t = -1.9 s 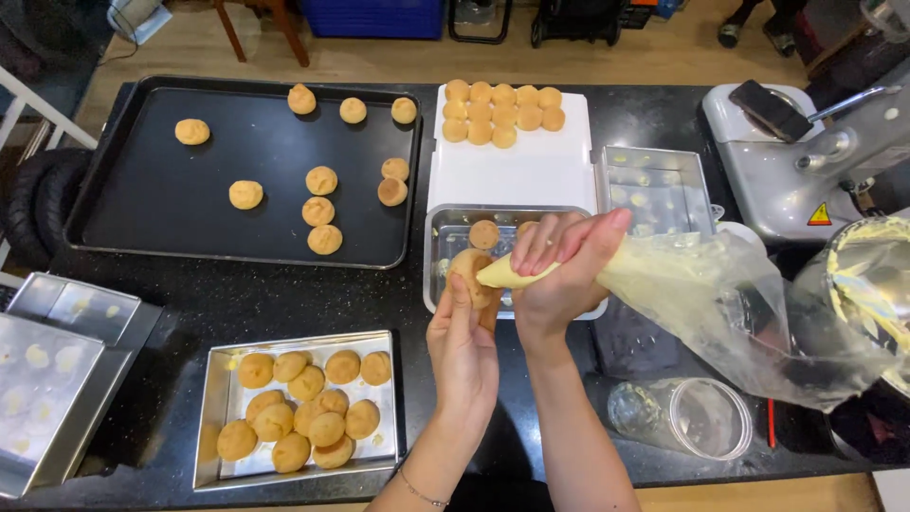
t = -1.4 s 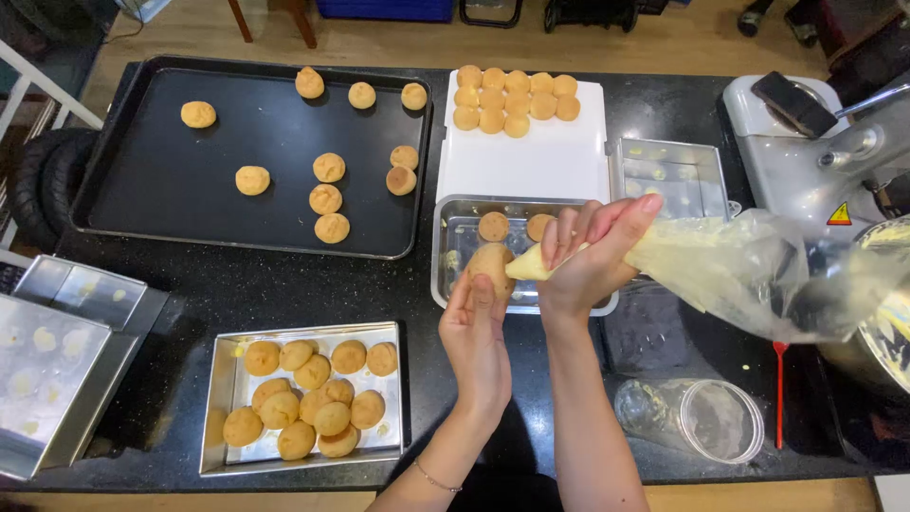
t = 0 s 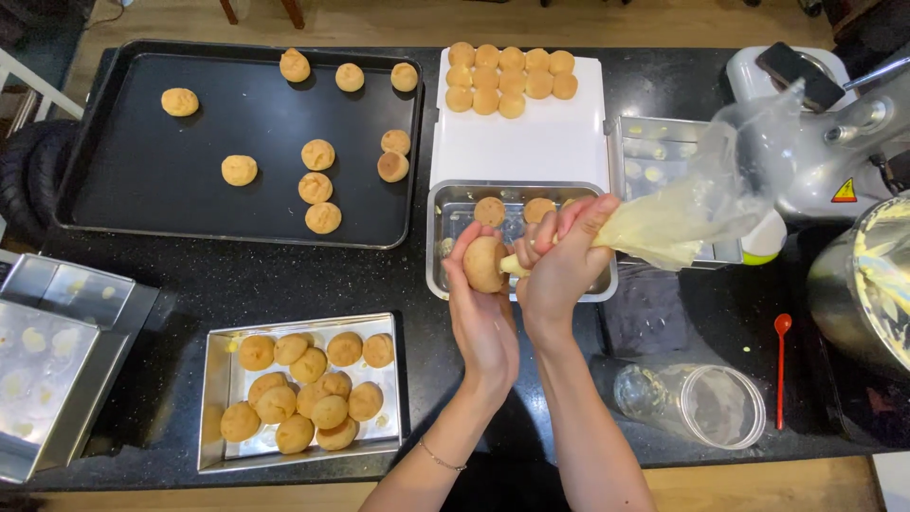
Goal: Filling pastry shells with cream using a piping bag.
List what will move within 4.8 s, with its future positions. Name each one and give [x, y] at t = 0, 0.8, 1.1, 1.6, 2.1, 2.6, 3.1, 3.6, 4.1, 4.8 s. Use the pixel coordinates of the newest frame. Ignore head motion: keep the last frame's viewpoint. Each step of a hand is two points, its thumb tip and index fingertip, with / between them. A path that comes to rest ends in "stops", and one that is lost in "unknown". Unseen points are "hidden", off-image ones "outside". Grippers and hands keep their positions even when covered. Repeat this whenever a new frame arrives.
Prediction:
clear piping bag with yellow cream: [654, 220] [673, 208] outside outside outside [796, 300] [824, 380] [853, 434] [750, 417] [630, 398]
round golden pastry shell: [485, 263] [494, 250] [605, 255] [757, 226] [502, 276] [527, 292] stops
left hand: [450, 259]/[476, 226] [459, 237]/[494, 212] [575, 234]/[622, 223] [731, 209]/[758, 217] [510, 275]/[486, 259] [731, 288]/[734, 268] [699, 357]/[709, 334] [658, 350]/[661, 348] [626, 365]/[632, 366] [569, 349]/[580, 359]
right hand: [613, 198]/[569, 232] [604, 192]/[584, 205] outside outside outside [696, 351]/[719, 300] [755, 388]/[812, 334] [895, 368]/[867, 361] [775, 369]/[754, 363] [659, 421]/[646, 409]

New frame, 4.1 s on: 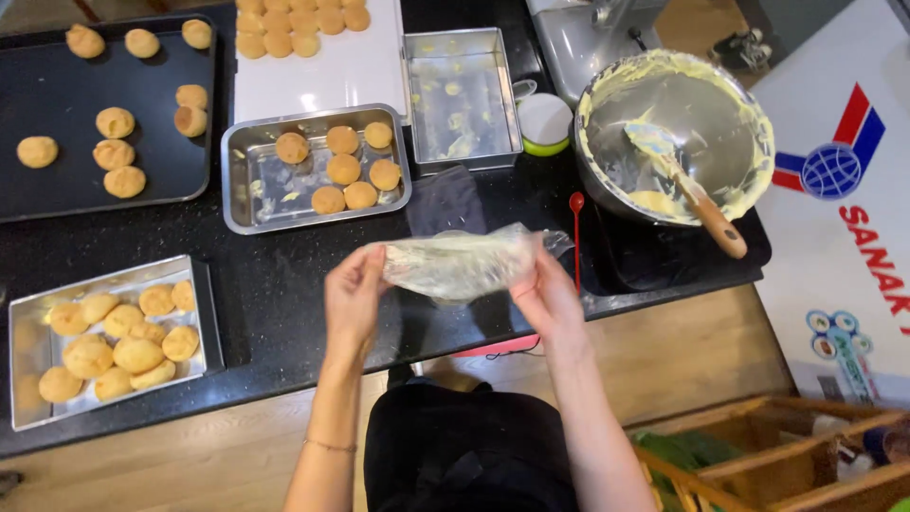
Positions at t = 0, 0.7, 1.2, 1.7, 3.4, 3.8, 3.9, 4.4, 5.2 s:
clear piping bag with yellow cream: [458, 265] [451, 298] stops
steel mixing bowl: [673, 139] [673, 139] [673, 139] [662, 156] [190, 35] outside outside [72, 10] [226, 120]
blue spatula with wooden handle: [685, 188] [685, 188] [685, 188] [685, 175] [554, 21] [497, 126] [465, 156] [422, 246] outside
left hand: [384, 250]/[400, 253] [405, 266]/[414, 273] [406, 153]/[426, 172] [605, 51]/[629, 95] [51, 52]/[127, 13] outside/[59, 40] outside/[56, 56] [15, 142]/[145, 127] [142, 9]/[240, 31]
right hand: [544, 237]/[526, 234] [508, 322]/[498, 314] [594, 306]/[618, 297] [711, 211]/[733, 214] [627, 60]/outside [544, 169]/[546, 165] [514, 184]/[525, 205] [457, 238]/[437, 268] outside

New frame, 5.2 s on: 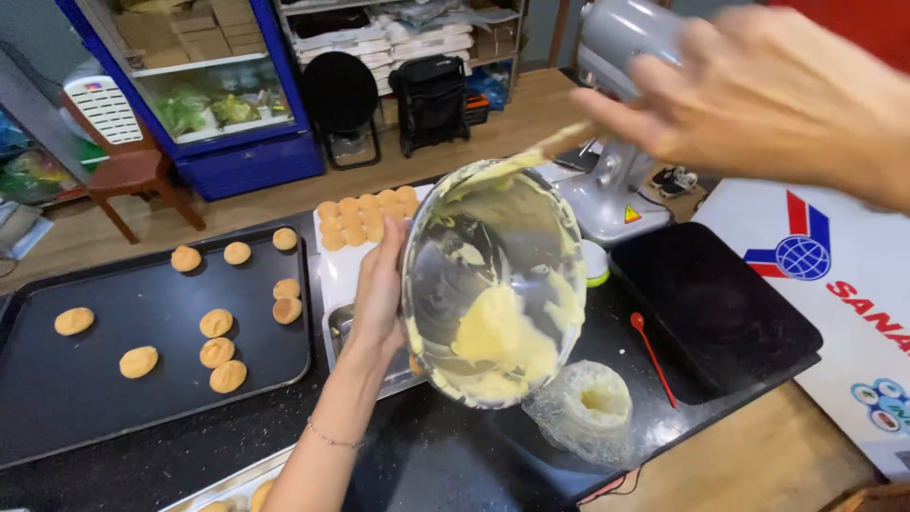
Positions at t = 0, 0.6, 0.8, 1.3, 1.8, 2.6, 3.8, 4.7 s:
steel mixing bowl: [492, 282] [506, 225] [581, 223] [723, 227] [743, 222] [689, 235] [622, 282] [666, 272]
blue spatula with wooden handle: [555, 145] [648, 134] [607, 177] [806, 116] [803, 122] [736, 276] [663, 383] [639, 340]
left hand: [386, 217]/[442, 220] [370, 196]/[413, 179] [440, 188]/[473, 174] [584, 201]/[603, 203] [630, 221]/[593, 260] [604, 279]/[567, 315] [587, 391]/[548, 418] [648, 401]/[617, 425]
right hand: [673, 109]/[588, 95] [751, 165]/[739, 112] [731, 164]/[690, 119] outside/[869, 94] outside/[892, 104] [798, 310]/[794, 284] [734, 416]/[718, 385] [694, 339]/[673, 327]

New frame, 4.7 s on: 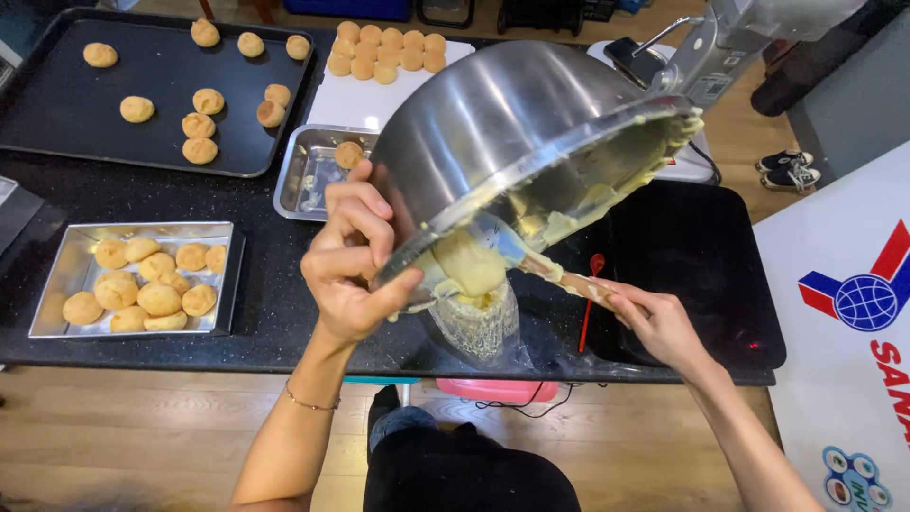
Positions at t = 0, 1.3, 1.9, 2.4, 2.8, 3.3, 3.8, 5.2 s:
steel mixing bowl: [523, 164] [488, 168] [497, 146] [507, 134] [512, 145] [485, 139] [466, 165] [437, 159]
blue spatula with wooden handle: [557, 276] [745, 222] [595, 279] [553, 287] [546, 303] [535, 339] [757, 266] [528, 351]
left hand: [423, 274]/[386, 284] [402, 264]/[367, 280] [411, 254]/[375, 273] [425, 255]/[388, 277] [398, 235]/[374, 254] [383, 219]/[369, 237] [341, 152]/[332, 180] [300, 175]/[301, 205]
right hand: [613, 299]/[601, 280] [815, 318]/[838, 279] [660, 334]/[657, 307] [623, 335]/[614, 315] [613, 333]/[592, 328] [577, 390]/[584, 360] [857, 327]/[875, 304] [583, 394]/[593, 364]

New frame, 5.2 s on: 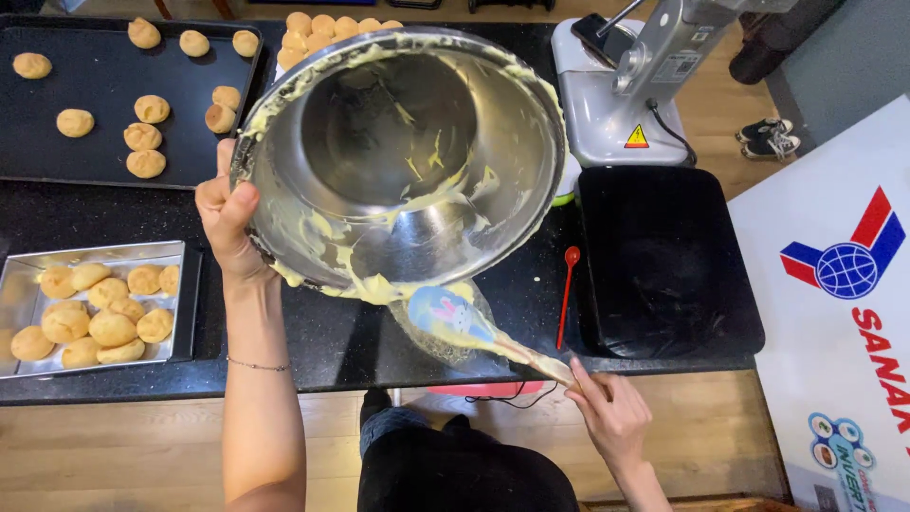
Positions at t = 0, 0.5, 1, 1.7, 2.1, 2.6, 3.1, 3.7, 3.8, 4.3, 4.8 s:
steel mixing bowl: [398, 164] [376, 131] [380, 190] [379, 144] [417, 128] [414, 122] [390, 113] [340, 135] [338, 137] [321, 139] [413, 149]
blue spatula with wooden handle: [512, 350] [632, 329] [669, 248] [590, 331] [585, 233] [518, 337] [494, 293] [574, 318] [548, 321] [564, 353] [558, 282]
left hand: [249, 192]/[257, 221] [206, 187]/[239, 149] [205, 196]/[234, 130] [218, 180]/[245, 129] [286, 210]/[305, 200] [290, 330]/[363, 267] [190, 289]/[314, 272] [133, 326]/[272, 297] [141, 337]/[283, 295] [164, 368]/[307, 293] [137, 270]/[281, 265]
right hand: [568, 390]/[577, 360] [678, 406]/[681, 391] [739, 314]/[758, 276] [656, 385]/[666, 351] [652, 300]/[649, 267] [586, 356]/[572, 393] [568, 373]/[579, 335] [631, 400]/[621, 384] [609, 399]/[590, 394] [667, 437]/[659, 413] [646, 295]/[624, 283]

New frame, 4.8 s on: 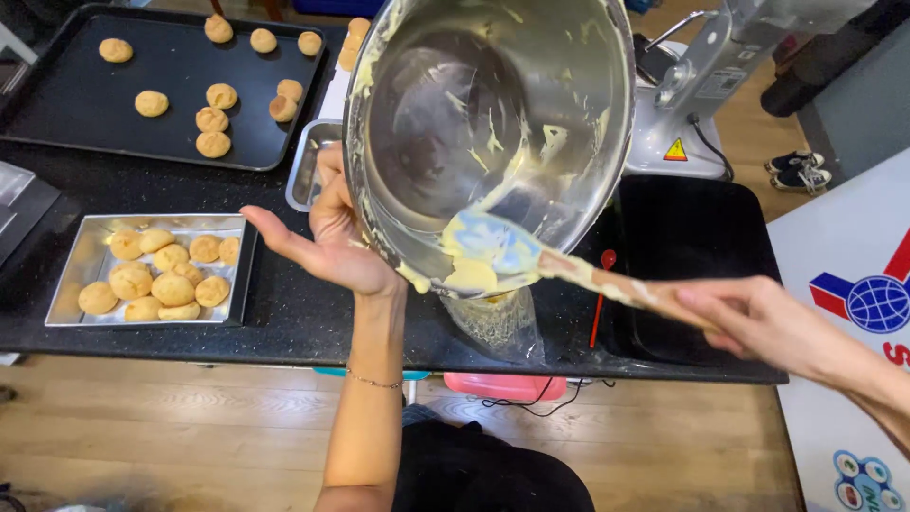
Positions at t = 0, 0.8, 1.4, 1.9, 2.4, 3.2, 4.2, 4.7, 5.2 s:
steel mixing bowl: [488, 138] [382, 113] [336, 123] [442, 122] [439, 118] [445, 73] [411, 21] [458, 63] [667, 216]
blue spatula with wooden handle: [597, 280] [596, 306] [549, 352] [643, 325] [542, 345] [635, 6] [447, 296] [514, 367] [694, 459]
left hand: [244, 222]/[359, 233] [224, 250]/[325, 217] [170, 258]/[252, 160] [294, 261]/[382, 232] [430, 290]/[451, 218] [243, 52]/[341, 32] [203, 132]/[335, 149] [297, 57]/[374, 39] [554, 144]/[592, 169]
right hand: [685, 296]/[661, 286] [663, 378]/[630, 372] [596, 413]/[604, 389] [700, 427]/[699, 406] [612, 449]/[592, 430] [760, 68]/outside [497, 362]/[456, 359] [521, 443]/[540, 417] outside

